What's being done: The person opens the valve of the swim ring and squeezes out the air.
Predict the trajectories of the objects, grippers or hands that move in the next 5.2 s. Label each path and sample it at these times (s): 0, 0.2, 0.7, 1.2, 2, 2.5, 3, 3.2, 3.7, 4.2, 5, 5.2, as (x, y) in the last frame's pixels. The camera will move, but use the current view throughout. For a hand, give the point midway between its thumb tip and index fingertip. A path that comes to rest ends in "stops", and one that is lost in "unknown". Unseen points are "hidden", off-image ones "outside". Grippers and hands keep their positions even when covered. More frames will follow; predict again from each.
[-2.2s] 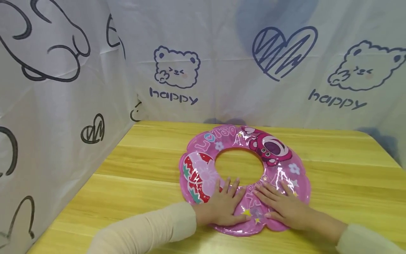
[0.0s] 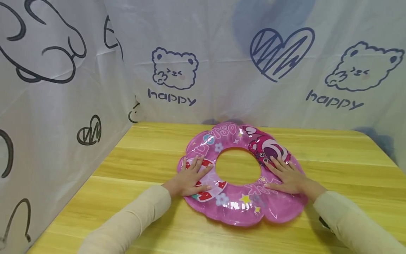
pink inflatable swim ring: (242, 174) (241, 174) (242, 176) (242, 175) (243, 179) (244, 179) (244, 179) (244, 180) (244, 181) (245, 180) (251, 174) (252, 173)
left hand: (210, 173) (210, 174) (216, 181) (220, 188) (223, 194) (226, 197) (229, 198) (236, 196) unknown
right hand: (261, 172) (261, 172) (260, 173) (260, 172) (260, 189) (258, 190) (256, 192) (253, 195) (248, 201) (250, 202) (280, 179) (279, 170)

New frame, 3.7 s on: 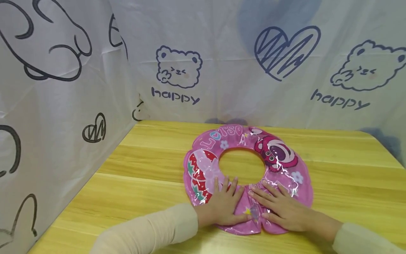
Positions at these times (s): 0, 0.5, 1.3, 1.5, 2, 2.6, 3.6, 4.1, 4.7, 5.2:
pink inflatable swim ring: (248, 180) (249, 180) (255, 173) (256, 173) (261, 175) (260, 177) (258, 178) (254, 178) (249, 174) (249, 174)
right hand: (251, 200) (253, 201) (284, 179) (283, 170) (246, 174) (233, 187) (237, 194) (240, 195) (247, 184) unknown

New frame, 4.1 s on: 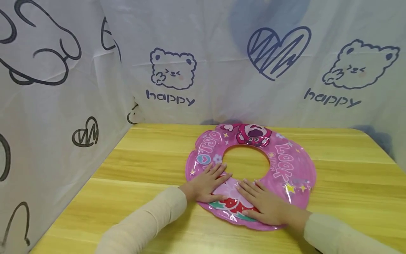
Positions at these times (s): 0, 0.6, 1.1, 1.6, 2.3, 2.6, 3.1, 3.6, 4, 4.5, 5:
left hand: (226, 182) (231, 183) (224, 183) (223, 184) (218, 182) stops
right hand: (236, 194) (244, 184) unknown

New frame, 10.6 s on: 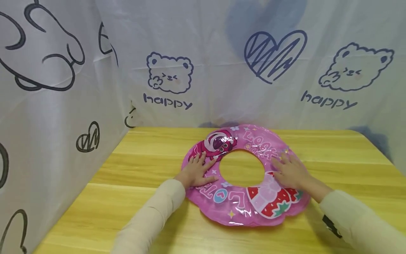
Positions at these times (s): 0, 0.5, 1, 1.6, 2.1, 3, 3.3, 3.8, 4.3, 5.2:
pink inflatable swim ring: (246, 176) (245, 180) (246, 182) (242, 180) (238, 182) stops
right hand: (265, 165) (230, 201) (234, 207) (251, 202) (267, 190) (277, 171) (254, 179) (235, 196) (235, 197) unknown

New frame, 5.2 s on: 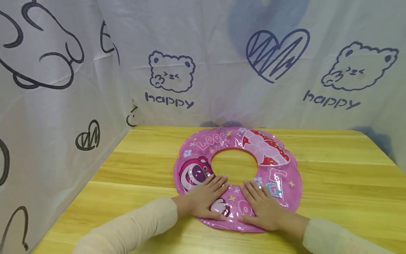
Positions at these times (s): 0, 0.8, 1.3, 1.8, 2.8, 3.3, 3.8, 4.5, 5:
pink inflatable swim ring: (238, 180) (238, 179) (240, 180) (245, 179) (245, 175) (248, 177) stops
left hand: (224, 195) (212, 185) unknown

